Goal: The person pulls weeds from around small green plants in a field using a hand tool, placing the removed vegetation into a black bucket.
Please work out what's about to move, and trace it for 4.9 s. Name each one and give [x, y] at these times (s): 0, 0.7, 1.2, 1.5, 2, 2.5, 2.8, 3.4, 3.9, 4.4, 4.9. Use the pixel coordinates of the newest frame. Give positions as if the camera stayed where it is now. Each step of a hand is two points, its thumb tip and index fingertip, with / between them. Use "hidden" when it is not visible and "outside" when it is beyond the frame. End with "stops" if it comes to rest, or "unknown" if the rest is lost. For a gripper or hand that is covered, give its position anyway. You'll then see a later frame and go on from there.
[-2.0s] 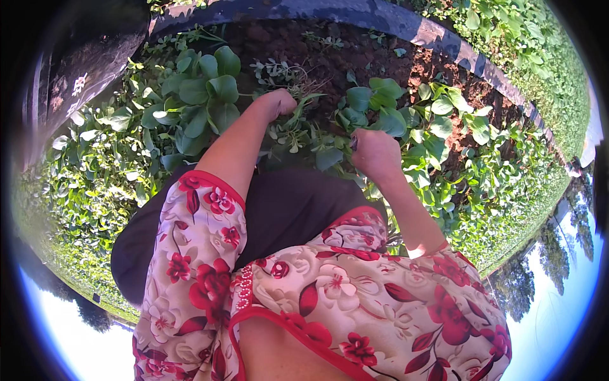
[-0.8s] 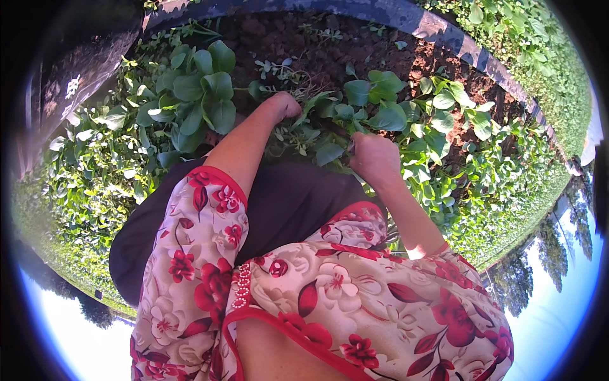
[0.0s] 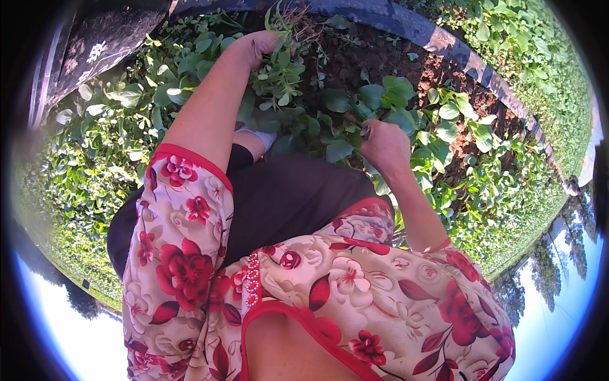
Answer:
metal weeding knife: [357, 127] [368, 67] [338, 79] [356, 58] [361, 80] [354, 77] [359, 74] [346, 66] [340, 74] [298, 53] [284, 58]
large bunch of weeds with roots: [285, 55] [279, 46] [310, 56] [310, 56] [307, 58] [306, 59] [305, 61] [317, 59] [327, 48] [271, 49] [251, 61]
left hand: [298, 46]/[295, 54] [280, 36]/[280, 40] [310, 52]/[305, 54] [311, 51]/[309, 55] [304, 57]/[299, 59] [301, 59]/[296, 60] [300, 65]/[295, 66] [317, 62]/[310, 63] [328, 54]/[314, 58] [252, 48]/[255, 43] [240, 52]/[243, 45]
right hand: [370, 141]/[365, 132] [379, 94]/[380, 81] [355, 108]/[351, 92] [367, 87]/[365, 73] [378, 113]/[379, 98] [367, 106]/[367, 93] [369, 106]/[371, 95] [357, 82]/[356, 72] [348, 101]/[347, 84] [314, 63]/[311, 56] [300, 72]/[298, 62]

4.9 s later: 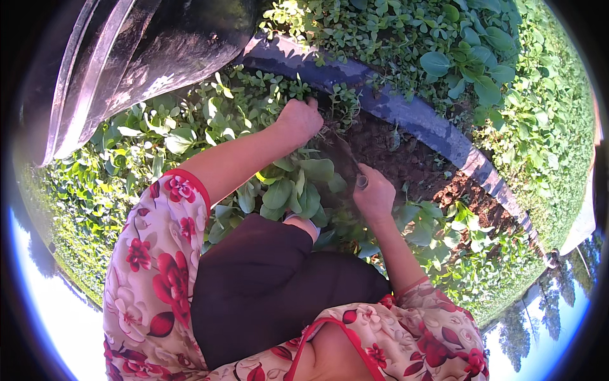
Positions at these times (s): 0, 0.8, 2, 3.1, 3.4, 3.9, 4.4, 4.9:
metal weeding knife: [348, 156] [355, 156] [356, 156] [325, 143] [324, 123] [316, 124] [336, 151] [290, 114]
large bunch of weeds with roots: [312, 141] [313, 145] [328, 136] [302, 114] [296, 95] [297, 95] [293, 104] [274, 87]
left hand: [304, 127]/[308, 119] [294, 150]/[294, 147] [306, 135]/[308, 132] [274, 117]/[276, 109] [269, 98]/[271, 73] [273, 105]/[273, 98] [265, 122]/[264, 110] [250, 102]/[247, 92]
right hand: [359, 177]/[360, 165] [369, 183]/[371, 172] [363, 173]/[365, 161] [325, 146]/[323, 135] [336, 145]/[334, 130] [320, 127]/[317, 113] [333, 155]/[334, 141] [295, 112]/[289, 103]

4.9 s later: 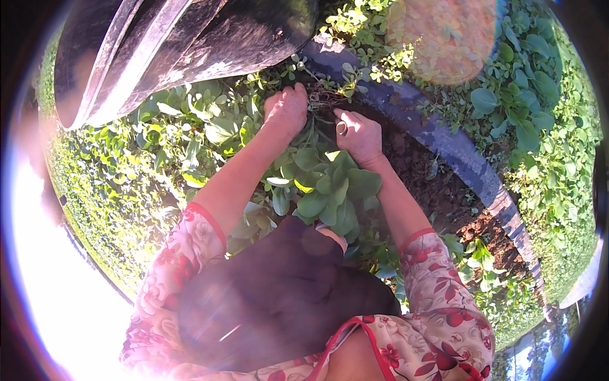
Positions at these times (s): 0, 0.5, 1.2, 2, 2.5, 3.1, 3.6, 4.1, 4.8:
metal weeding knife: [337, 124] [391, 175] [359, 169] [338, 132] [341, 135] [344, 140] [346, 135] [315, 126] [340, 138]
large bunch of weeds with roots: [324, 93] [345, 146] [325, 119] [288, 103] [278, 105] [271, 107] [222, 113] [292, 107] [309, 113]
left hand: [297, 104]/[296, 94] [313, 154]/[317, 147] [297, 140]/[295, 121] [284, 120]/[279, 118] [271, 125]/[272, 122] [265, 124]/[270, 127] [222, 114]/[225, 107] [277, 132]/[266, 98] [288, 134]/[287, 129]
right hand: [342, 123]/[337, 113] [390, 173]/[389, 163] [364, 177]/[365, 171] [352, 147]/[350, 136] [357, 173]/[356, 162] [359, 151]/[355, 140] [358, 146]/[352, 134] [313, 130]/[309, 123] [340, 142]/[333, 136]

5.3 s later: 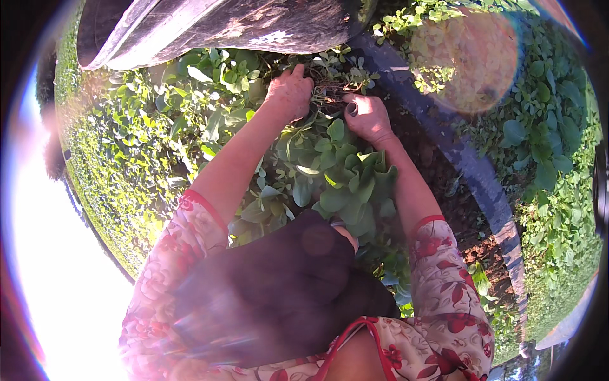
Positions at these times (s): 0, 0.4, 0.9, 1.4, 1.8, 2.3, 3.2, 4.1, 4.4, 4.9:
metal weeding knife: [348, 106] [379, 137] [336, 85] [385, 149] [371, 102] [360, 126] [400, 151] [408, 132] [391, 136] [406, 132]
large bunch of weeds with roots: [328, 91] [348, 110] [325, 79] [357, 121] [346, 85] [352, 100] [50, 77] hidden hidden hidden
left hand: [300, 100]/[304, 90] [316, 118]/[322, 108] [301, 90]/[307, 66] [326, 124]/[336, 114] [315, 93]/[328, 77] [326, 109]/[334, 98] unknown
right hand: [345, 104]/[346, 101] [384, 146]/[381, 135] [342, 93]/[338, 80] [389, 152]/[382, 140] [376, 110]/[375, 99] [362, 126]/[357, 116] [416, 181]/[419, 169] [406, 148]/[410, 139] [394, 164]/[397, 151] [410, 166]/[415, 155]

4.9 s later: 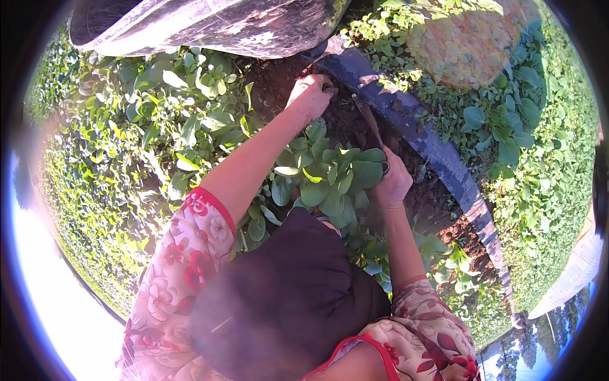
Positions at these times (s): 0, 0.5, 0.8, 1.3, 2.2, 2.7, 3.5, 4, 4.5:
metal weeding knife: [374, 127] [355, 145] [386, 174] [352, 154] [366, 166] [366, 168] [362, 151] [337, 162] [358, 150]
small bunch of weeds: hidden hidden hidden hidden [293, 135] [284, 148] [284, 148] [304, 136] [303, 140]
left hand: [336, 91]/[330, 87] [319, 105]/[301, 89] [287, 160]/[289, 137] [293, 158]/[289, 150] [298, 147]/[295, 143] [293, 148]/[296, 148] [292, 147]/[296, 149] [299, 145]/[296, 141] [302, 147]/[299, 141]
right hand: [380, 158]/[384, 147] [377, 168]/[369, 151] [398, 182]/[393, 171] [374, 172]/[369, 163] [368, 166]/[362, 164] [365, 169]/[357, 164] [368, 154]/[365, 151] [342, 166]/[344, 165] [361, 156]/[364, 153]

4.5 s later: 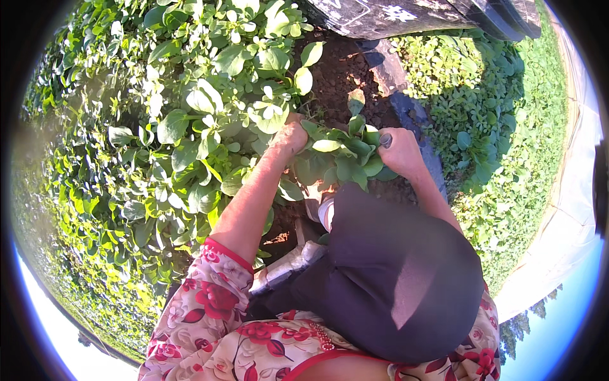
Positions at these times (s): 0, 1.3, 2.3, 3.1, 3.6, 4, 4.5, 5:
metal weeding knife: [381, 139] [379, 135] [387, 153] [383, 151] [387, 153] [384, 154] [377, 156] [369, 139]
small bunch of weeds: [310, 119] [314, 116] [299, 114] [317, 111] [308, 109] [305, 107] [303, 103] [300, 106]
left hand: [309, 125]/[303, 120] [299, 127]/[302, 119] [289, 106]/[284, 110] [317, 131]/[309, 121] [310, 119]/[306, 118] [304, 117]/[299, 111] [309, 121]/[292, 116] [306, 115]/[307, 121]
right hand: [383, 145]/[385, 143] [387, 144]/[383, 139] [383, 153]/[380, 146] [383, 151]/[384, 154] [392, 156]/[387, 150] [386, 154]/[384, 156] [381, 157]/[381, 155] [383, 155]/[379, 149]

